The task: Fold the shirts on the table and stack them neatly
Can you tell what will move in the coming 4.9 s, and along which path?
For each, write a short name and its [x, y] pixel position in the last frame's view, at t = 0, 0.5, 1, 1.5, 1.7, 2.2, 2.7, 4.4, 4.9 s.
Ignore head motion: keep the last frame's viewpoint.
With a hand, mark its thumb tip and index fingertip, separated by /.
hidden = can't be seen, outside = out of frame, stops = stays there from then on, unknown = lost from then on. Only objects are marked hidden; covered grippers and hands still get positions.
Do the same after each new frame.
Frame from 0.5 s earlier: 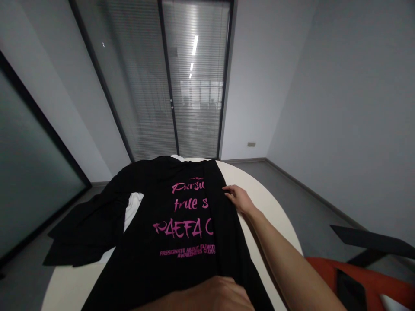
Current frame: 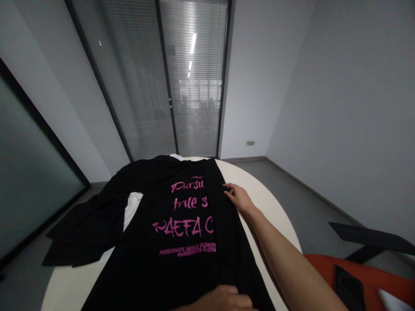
right hand: [225, 192]/[223, 186] [220, 191]/[221, 187] [209, 197]/[211, 201] [212, 197]/[209, 191] [224, 191]/[222, 185] [227, 187]/[221, 184] [225, 185]/[223, 185] [211, 183]/[215, 185] [207, 188]/[209, 185]

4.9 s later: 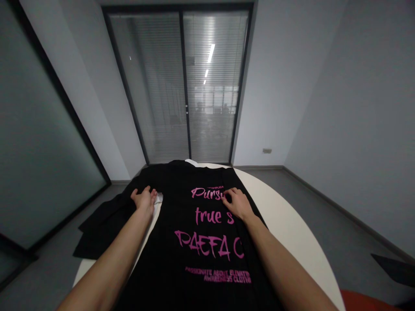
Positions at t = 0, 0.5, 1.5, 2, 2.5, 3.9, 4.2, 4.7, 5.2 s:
right hand: [222, 197]/[224, 195] [223, 197]/[224, 195] [207, 223]/[203, 206] [207, 222]/[203, 205] [206, 209]/[204, 201] [184, 170]/[182, 166] [182, 180]/[180, 170] [182, 183]/[183, 181] [184, 191]/[189, 184]

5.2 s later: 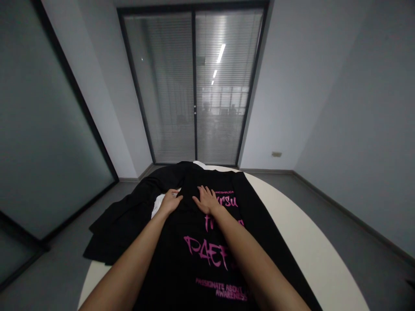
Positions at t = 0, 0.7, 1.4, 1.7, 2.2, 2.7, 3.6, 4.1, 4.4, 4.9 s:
right hand: [193, 196]/[198, 188] [220, 185]/[217, 180] [210, 184]/[211, 184] [200, 198]/[207, 189] [206, 204]/[211, 195] [207, 215]/[208, 210] [213, 221]/[213, 223] [213, 221]/[214, 222] [218, 222]/[217, 224] [216, 226]/[216, 227]

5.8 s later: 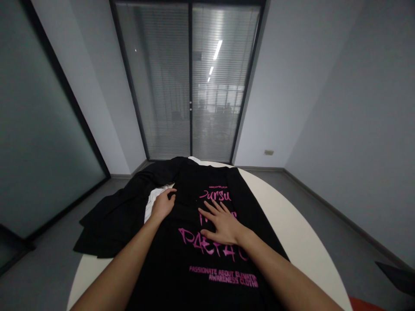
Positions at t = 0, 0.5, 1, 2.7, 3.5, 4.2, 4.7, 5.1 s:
black T-shirt with pink lettering: [211, 246] [210, 246] [210, 246] [227, 245] [230, 246] stops
left hand: [174, 195]/[175, 190] [173, 194]/[176, 191] [186, 197]/[189, 188] [226, 236]/[230, 238] [233, 241]/[239, 237] [231, 239]/[236, 223] [231, 239]/[236, 224] [232, 239]/[240, 227]
right hand: [201, 235]/[199, 210] [197, 245]/[194, 215] [203, 201]/[201, 194] [215, 181]/[217, 170] [224, 189]/[223, 185] [229, 188]/[231, 184] [223, 192]/[228, 192] [233, 214]/[232, 202]

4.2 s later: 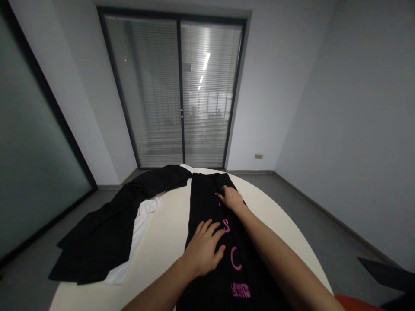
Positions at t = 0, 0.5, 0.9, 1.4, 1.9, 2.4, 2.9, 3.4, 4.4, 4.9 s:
black T-shirt with pink lettering: [223, 256] [223, 256] [225, 258] [231, 261] [231, 262] [232, 263] [231, 262] [231, 261] [225, 248] [225, 240]
left hand: [224, 248]/[228, 231] [224, 249]/[228, 232] [225, 249]/[232, 236] [261, 307]/[261, 305] outside outside outside outside [197, 194]/[198, 188] [200, 188]/[200, 180]
right hand: [220, 195]/[223, 190] [215, 199]/[220, 199] [225, 222]/[224, 209] [232, 219]/[224, 219] [232, 223]/[225, 222] [233, 226]/[225, 225] [232, 228]/[224, 227] [230, 226]/[224, 222] [234, 192]/[229, 188] [229, 190]/[229, 184]

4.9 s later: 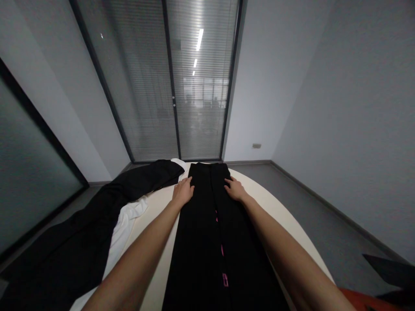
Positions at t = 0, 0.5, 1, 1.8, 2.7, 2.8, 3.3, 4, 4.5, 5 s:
black T-shirt with pink lettering: [220, 244] [218, 245] [216, 238] [216, 257] [215, 261] [216, 261] [215, 262] [213, 265] [214, 250] [212, 249]
left hand: [192, 186]/[191, 176] [184, 203]/[188, 199] [188, 199]/[189, 194] outside outside outside outside [219, 296]/[210, 292] [211, 264]/[211, 245] [184, 295]/[199, 231]
right hand: [225, 186]/[225, 179] [234, 192]/[231, 189] [232, 191]/[229, 185] [222, 228]/[216, 217] [220, 233]/[213, 229] [220, 234]/[212, 229] [220, 234]/[213, 228] [238, 273]/[218, 278] [217, 297]/[212, 270] [218, 253]/[221, 246]

